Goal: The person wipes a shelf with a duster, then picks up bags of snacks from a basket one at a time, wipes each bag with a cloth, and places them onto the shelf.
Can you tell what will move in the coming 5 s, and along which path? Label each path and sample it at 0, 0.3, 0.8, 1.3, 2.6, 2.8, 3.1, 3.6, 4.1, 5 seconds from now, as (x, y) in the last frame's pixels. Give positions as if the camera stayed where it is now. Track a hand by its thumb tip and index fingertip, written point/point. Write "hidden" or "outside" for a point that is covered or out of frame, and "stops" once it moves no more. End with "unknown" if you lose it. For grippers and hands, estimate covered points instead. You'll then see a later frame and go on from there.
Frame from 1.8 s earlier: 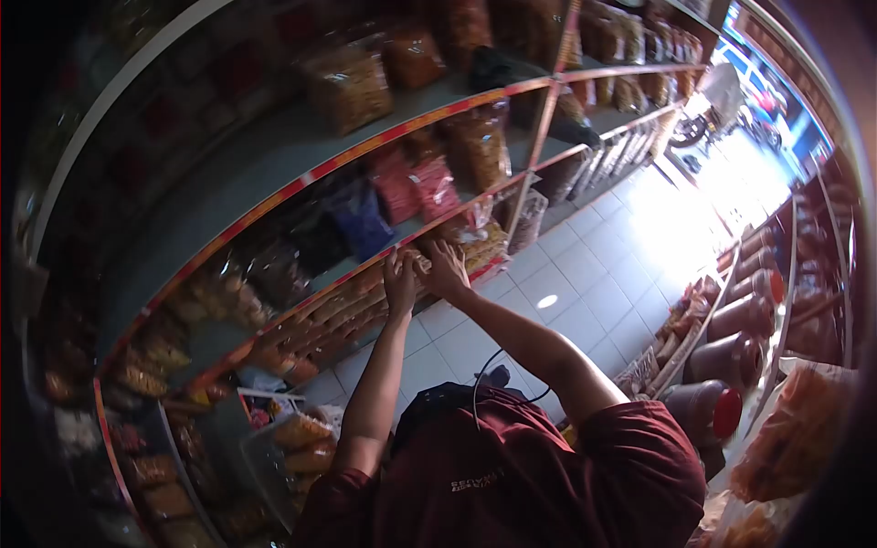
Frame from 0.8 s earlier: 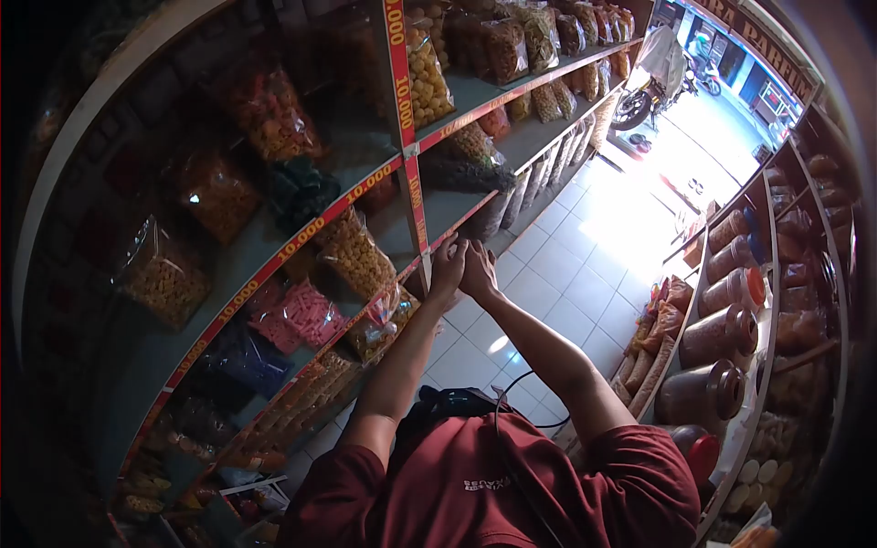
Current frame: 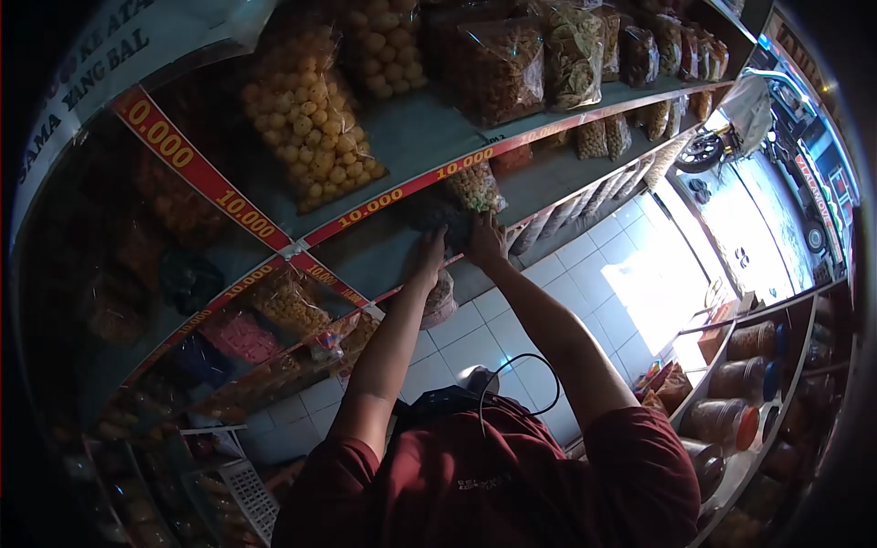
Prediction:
grey fluffy duster: (441, 219) (447, 217) (422, 310) (256, 423) (89, 366) (98, 313) (87, 384) (94, 317) (84, 384) (83, 408)
left hand: (443, 225)/(443, 224) (454, 224)/(448, 227) (439, 323)/(418, 298) (264, 426)/(253, 407) (103, 398)/(101, 387) (96, 403)/(93, 392) (96, 408)/(94, 399) (90, 416)/(88, 409) (89, 415)/(89, 406) (71, 420)/(75, 416)
right hand: (459, 241)/(477, 212) (469, 258)/(476, 236) (446, 362)/(442, 346) (309, 459)/(300, 412) (104, 369)/(106, 361) (112, 330)/(119, 323) (101, 386)/(98, 376) (108, 336)/(112, 329) (96, 392)/(95, 376) (92, 404)/(88, 395)

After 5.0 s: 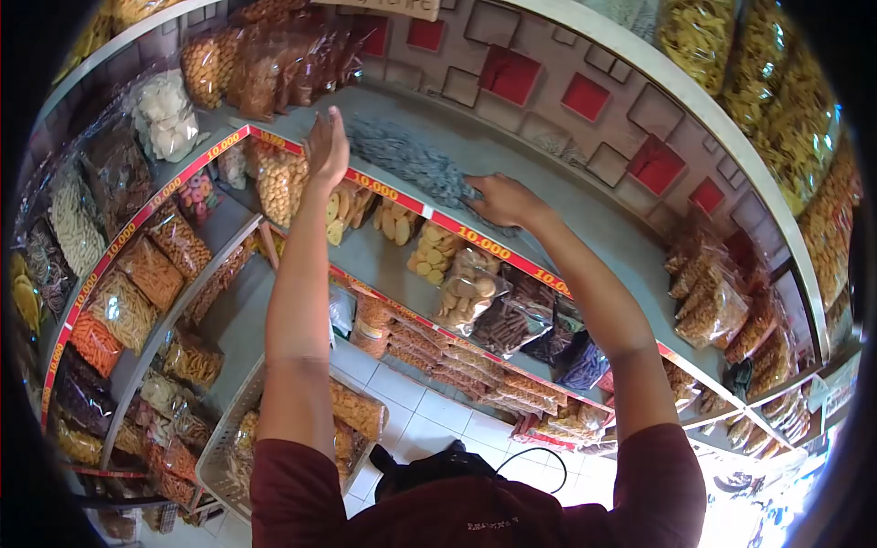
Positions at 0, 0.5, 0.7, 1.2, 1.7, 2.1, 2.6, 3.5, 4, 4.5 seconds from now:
grey fluffy duster: (408, 162) (364, 116) (363, 106) (489, 118) (629, 227) (592, 243) (513, 168) (466, 164) (546, 186) (423, 298)
left hand: (335, 111)/(316, 113) (363, 115)/(322, 112) (370, 119)/(325, 119) (367, 129)/(333, 130) (365, 144)/(337, 135) (355, 149)/(339, 146) (346, 150)/(339, 135) (338, 140)/(334, 120) (349, 137)/(343, 140) (343, 136)/(340, 136)
right hand: (469, 204)/(466, 187) (401, 147)/(397, 136) (393, 141)/(391, 131) (489, 151)/(486, 149) (610, 265)/(613, 256) (621, 284)/(620, 281) (505, 195)/(513, 185) (477, 194)/(480, 195) (555, 299)/(567, 266) (443, 354)/(446, 316)

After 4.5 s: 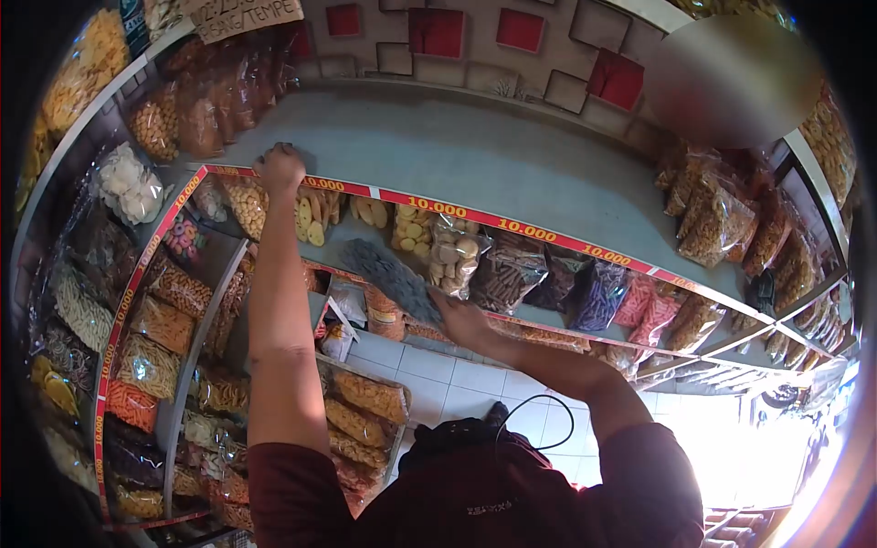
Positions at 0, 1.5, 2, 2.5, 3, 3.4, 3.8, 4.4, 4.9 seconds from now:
grey fluffy duster: (391, 278) hidden hidden hidden hidden hidden (380, 262) stops
dark green cloth: (761, 292) (761, 292) (761, 292) (761, 292) (755, 284) (760, 291) (632, 367) (406, 429) (360, 398)
left hand: (285, 146)/(284, 147) (363, 180)/(373, 170) (551, 317)/(554, 321) (714, 334)/(710, 327) (757, 308)/(752, 287) (756, 317)/(752, 289) (625, 386)/(614, 354) (396, 445)/(394, 429) (354, 418)/(369, 417)
right hand: (440, 325)/(433, 287) (376, 301)/(360, 263) (544, 392)/(547, 370) (714, 360)/(739, 341) (750, 300)/(765, 284) (768, 302)/(776, 288) (617, 393)/(642, 347) (410, 436)/(402, 415) (358, 400)/(358, 383)

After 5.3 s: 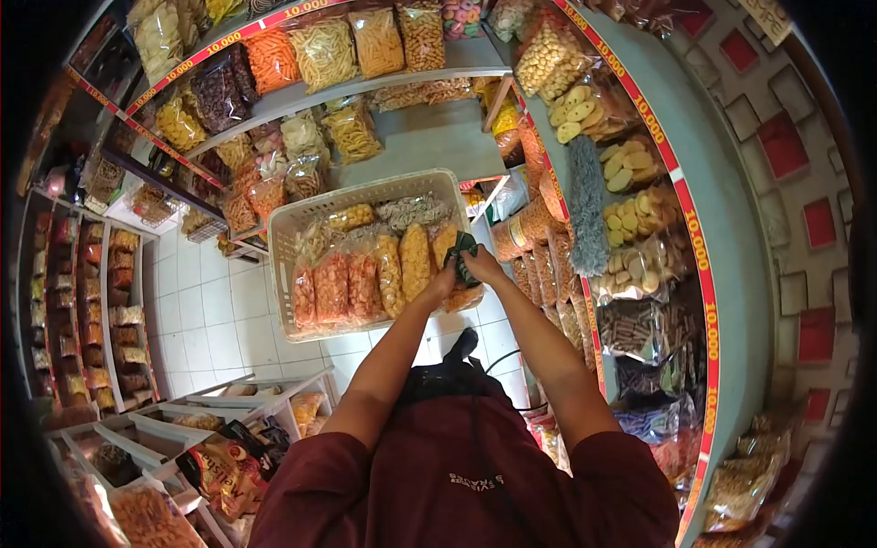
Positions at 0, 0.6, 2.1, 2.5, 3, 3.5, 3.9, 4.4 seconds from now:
dark green cloth: (463, 259) (463, 235) (370, 169) (351, 196) (374, 225) (617, 308) (668, 354) (784, 410)
bag of yellow wheel snacks: (445, 248) (448, 219) (399, 236) (395, 254) (405, 288) (492, 258) (641, 274) (786, 358)
left hand: (452, 254)/(457, 262) (446, 238)/(467, 234) (309, 223)/(367, 189) (324, 246)/(380, 206) (337, 264)/(403, 237) (402, 268)/(501, 255) (618, 252)/(646, 240) (783, 379)/(794, 329)
right hand: (460, 251)/(475, 252) (463, 229)/(463, 224) (366, 171)/(416, 109) (350, 200)/(395, 133) (368, 235)/(416, 175) (605, 335)/(647, 274) (647, 365)/(691, 337) (777, 411)/(800, 419)

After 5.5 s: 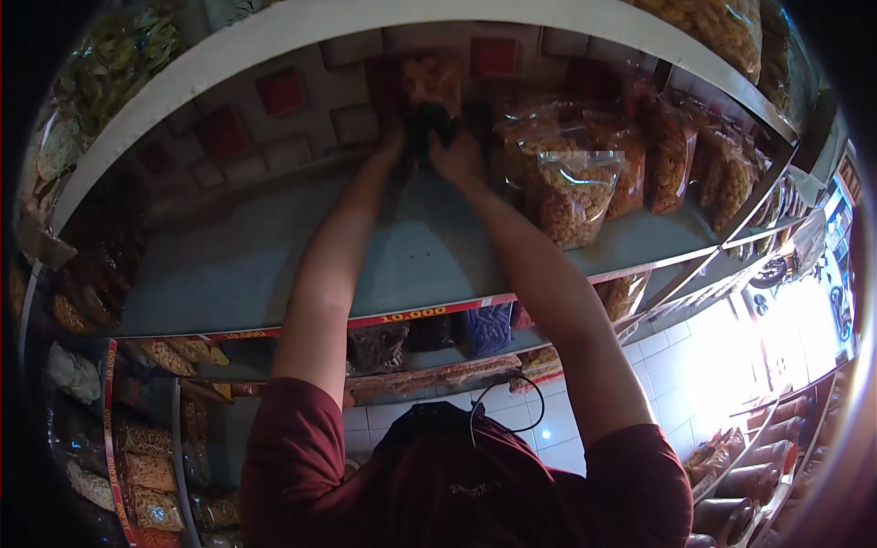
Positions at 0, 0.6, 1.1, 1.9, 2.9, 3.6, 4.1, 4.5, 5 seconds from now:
dark green cloth: (429, 129) (433, 131) (421, 138) (202, 443) (328, 490) (331, 485) (314, 491) (277, 488) (211, 512)
bag of yellow wheel snacks: (430, 89) (441, 89) (443, 105) stops
bag of yellow wheel snacks: hidden hidden hidden outside (309, 503) (318, 494) (304, 496) (287, 506) (184, 544)
left hand: (403, 103)/(397, 90) (417, 114)/(416, 95) (404, 118)/(397, 107) (188, 437)/(190, 430) (308, 507)/(326, 504) (315, 492)/(324, 503) (303, 500)/(309, 501) (270, 519)/(278, 503) outside/(197, 535)
right hand: (429, 132)/(449, 121) (430, 136)/(457, 117) (419, 138)/(443, 126) (189, 441)/(191, 417) (314, 482)/(324, 489) (318, 475)/(325, 480) (299, 482)/(310, 488) (260, 475)/(273, 488) (198, 496)/(204, 505)

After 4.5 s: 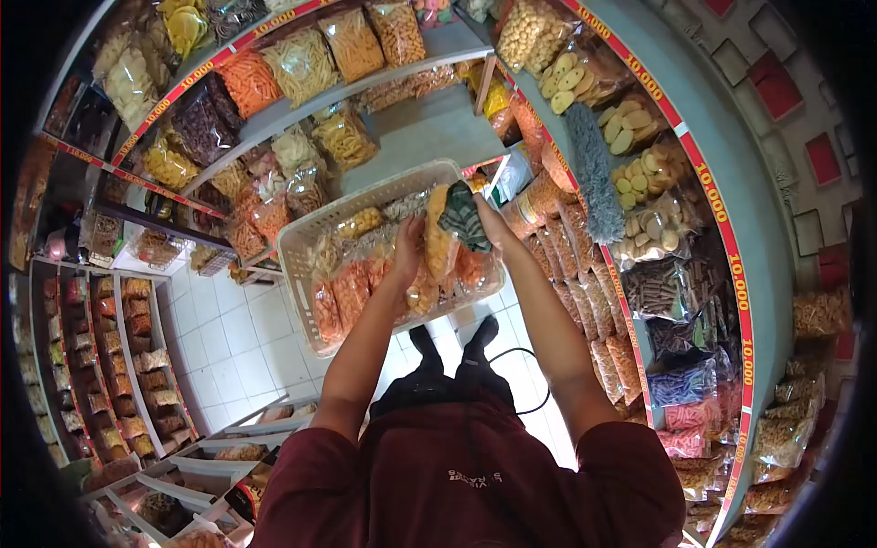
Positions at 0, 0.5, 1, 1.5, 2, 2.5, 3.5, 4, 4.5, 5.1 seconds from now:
dark green cloth: (463, 216) (473, 168) (532, 207) (554, 198) (477, 179) (468, 211) (518, 174) (450, 277) (460, 226) (548, 205)
bag of yellow wheel snacks: (440, 233) (387, 130) (375, 183) (375, 196) (284, 219) (306, 208) (444, 265) (364, 178) (425, 191) (476, 225)
left hand: (409, 216)/(426, 214) (329, 184)/(396, 144) (424, 229)/(352, 129) (427, 228)/(337, 122) (295, 119)/(387, 94) (307, 120)/(386, 90) (383, 275)/(455, 160) (353, 102)/(381, 89) (413, 187)/(434, 136) (443, 203)/(488, 208)
right hand: (476, 193)/(455, 209) (511, 148)/(474, 152) (594, 194)/(519, 156) (621, 197)/(558, 150) (526, 155)/(485, 147) (504, 191)/(465, 138) (544, 178)/(480, 158) (475, 276)/(484, 203) (464, 208)/(519, 168) (497, 229)/(559, 171)

